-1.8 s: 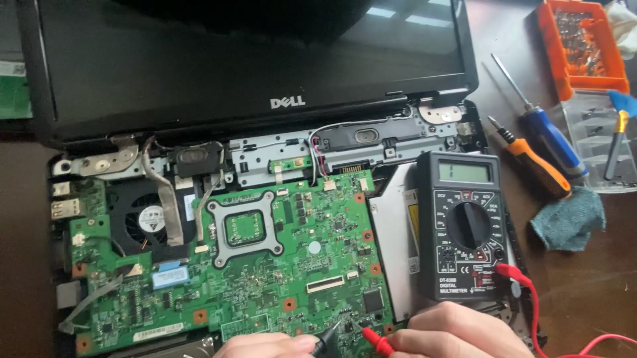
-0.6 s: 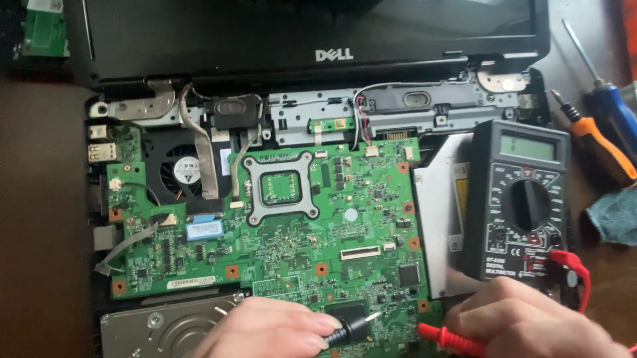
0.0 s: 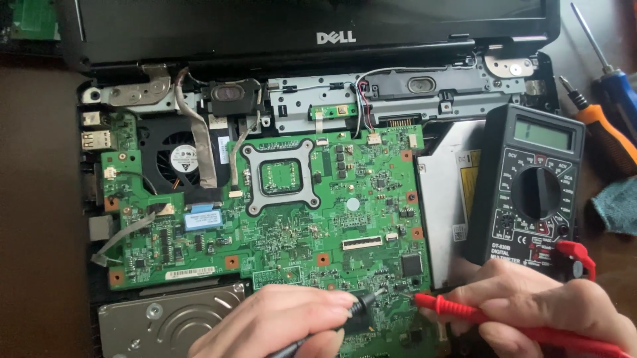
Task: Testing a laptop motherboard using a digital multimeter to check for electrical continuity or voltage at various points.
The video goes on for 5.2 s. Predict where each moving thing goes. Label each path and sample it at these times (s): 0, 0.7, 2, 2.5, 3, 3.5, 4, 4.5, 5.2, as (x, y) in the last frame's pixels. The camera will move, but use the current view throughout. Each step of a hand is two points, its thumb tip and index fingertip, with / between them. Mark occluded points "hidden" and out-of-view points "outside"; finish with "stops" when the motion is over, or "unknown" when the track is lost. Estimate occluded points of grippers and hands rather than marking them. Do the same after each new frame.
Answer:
black multimeter probe: (350, 312) (309, 355) outside outside outside outside outside outside outside
red multimeter probe: (498, 321) (515, 342) (482, 352) (486, 353) outside outside outside outside outside
left hand: (335, 323)/(350, 305) (346, 338)/(345, 329) outside outside/(338, 347) outside/(340, 349) outside/(341, 351) outside/(339, 347) outside/(337, 347) outside
right hand: (485, 307)/(457, 333) (491, 335)/(494, 306) (452, 346)/(462, 340) (457, 349)/(458, 338) (461, 357)/(457, 343) outside/(461, 349) outside/(458, 353) outside/(454, 352) (427, 351)/outside

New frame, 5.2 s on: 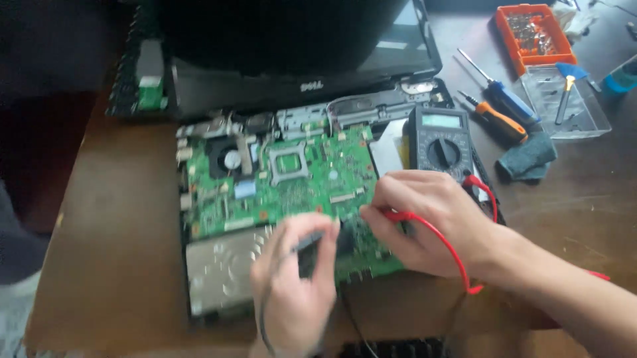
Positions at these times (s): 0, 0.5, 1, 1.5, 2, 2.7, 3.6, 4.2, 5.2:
black multimeter probe: (312, 239) (319, 232) (317, 259) (317, 260) (323, 246) (320, 238) (323, 240) (321, 235) (322, 231)
red multimeter probe: (396, 216) (397, 229) (425, 232) (421, 218) (416, 215) (415, 222) (414, 221) (421, 246) (416, 220)
left hand: (333, 229)/(329, 226) (340, 210)/(338, 217) (339, 243)/(335, 240) (344, 244)/(346, 246) (346, 242)/(339, 238) (345, 237)/(340, 235) (347, 238)/(343, 234) (342, 232)/(340, 231) (343, 232)/(341, 229)
right hand: (365, 211)/(395, 220) (369, 213)/(399, 226) (388, 221)/(412, 231) (386, 215)/(409, 222) (389, 210)/(417, 222) (385, 216)/(413, 226) (386, 214)/(415, 224) (385, 232)/(418, 242) (385, 217)/(415, 224)

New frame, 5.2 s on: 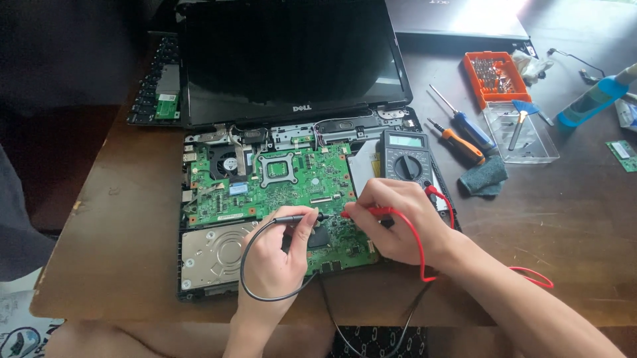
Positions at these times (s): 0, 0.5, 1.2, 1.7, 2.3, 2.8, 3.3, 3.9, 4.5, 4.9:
black multimeter probe: (296, 218) (291, 218) (291, 217) (294, 219) (296, 220) (296, 220) (296, 222) (297, 223) (301, 226) (325, 241)
red multimeter probe: (371, 211) (372, 207) (370, 211) (371, 204) (366, 208) (375, 197) (368, 202) (368, 203) (368, 209) (349, 232)
left hand: (311, 218)/(312, 219) (305, 216)/(308, 219) (306, 215)/(308, 219) (309, 217)/(311, 220) (311, 219)/(312, 217) (310, 219)/(311, 217) (311, 220)/(312, 217) (311, 222)/(313, 218) (318, 224)/(316, 222) (335, 246)/(331, 231)
right hand: (347, 207)/(370, 214) (352, 202)/(371, 211) (348, 208)/(369, 215) (349, 198)/(365, 209) (344, 205)/(369, 214) (353, 193)/(369, 204) (348, 199)/(367, 208) (348, 199)/(368, 208) (346, 205)/(367, 212) (344, 233)/(368, 244)

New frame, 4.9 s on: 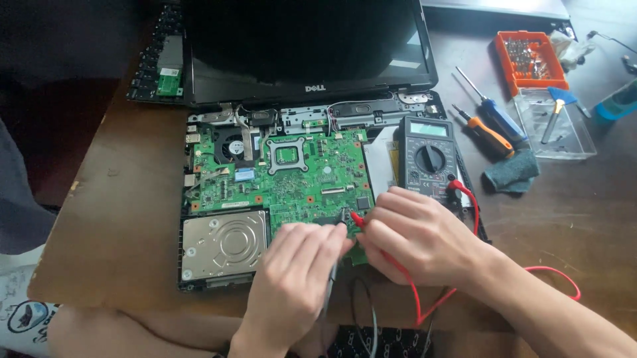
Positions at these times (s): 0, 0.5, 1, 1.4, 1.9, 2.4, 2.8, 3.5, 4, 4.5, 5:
black multimeter probe: (339, 239) (340, 222) (338, 222) (337, 221) (337, 222) (334, 220) (333, 219) (309, 209) (301, 198) stops
red multimeter probe: (366, 230) (360, 226) (357, 227) (356, 228) (356, 228) (356, 229) (358, 238) (383, 200) (387, 191) stops
left hand: (350, 245)/(346, 228) (341, 244)/(346, 232) (339, 243)/(341, 233) (340, 239)/(340, 233) (341, 234)/(339, 235) (338, 230)/(338, 235) (339, 229)/(337, 238) (340, 217)/(333, 208) (328, 202)/(324, 204) stops
right hand: (361, 231)/(387, 244) (353, 231)/(385, 247) (348, 239)/(378, 249) (348, 241)/(380, 254) (348, 237)/(379, 252) (346, 238)/(376, 250) (345, 236)/(365, 243) (362, 207)/(364, 201) (370, 192)/(371, 199) stops

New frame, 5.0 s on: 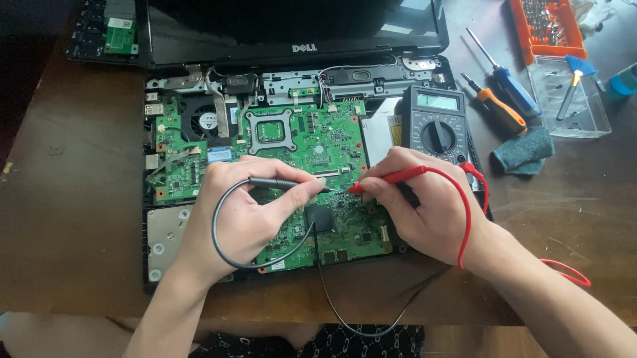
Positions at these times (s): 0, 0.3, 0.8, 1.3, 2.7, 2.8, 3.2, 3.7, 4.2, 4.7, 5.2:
black multimeter probe: (284, 184) (285, 185) (293, 180) (304, 174) (244, 281) (230, 288) (219, 236) (233, 207) (248, 204) (261, 205) (265, 208)
red multimeter probe: (389, 178) (389, 178) (390, 180) (389, 180) (398, 204) (390, 205) (381, 198) (374, 191) (377, 191) (377, 192) (370, 195)
left hand: (317, 186)/(314, 189) (320, 187)/(315, 189) (330, 182)/(325, 190) (334, 182)/(328, 189) (273, 260)/(289, 240) (261, 261)/(276, 243) (241, 227)/(252, 223) (249, 199)/(261, 208) (269, 197)/(276, 205) (279, 198)/(286, 203) (285, 201)/(294, 201)
right hand: (368, 180)/(369, 187) (368, 180)/(369, 187) (368, 181)/(370, 186) (368, 182)/(373, 186) (372, 200)/(365, 195) (374, 205)/(359, 202) (368, 194)/(359, 208) (362, 193)/(348, 190) (365, 191)/(353, 192) (363, 192)/(354, 196) (353, 195)/(346, 200)

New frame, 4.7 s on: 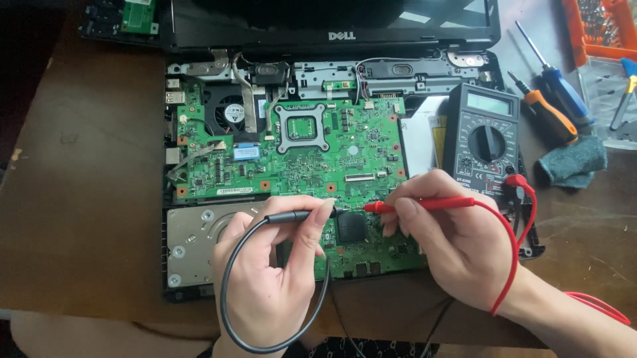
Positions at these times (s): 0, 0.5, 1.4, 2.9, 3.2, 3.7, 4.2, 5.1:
black multimeter probe: (299, 216) (303, 220) (298, 213) (302, 222) (301, 220) (302, 217) (303, 225) (308, 230)
left hand: (321, 210)/(324, 214) (327, 214)/(333, 212) (323, 208)/(327, 211) (325, 215)/(322, 215) (326, 213)/(323, 217) (327, 211)/(325, 217) (327, 218)/(330, 211) (331, 226)/(340, 212)
right hand: (407, 204)/(394, 206) (400, 208)/(389, 212) (410, 203)/(392, 206) (404, 207)/(386, 210) (401, 208)/(386, 209) (395, 212)/(383, 213) (405, 205)/(386, 206) (408, 203)/(392, 206)

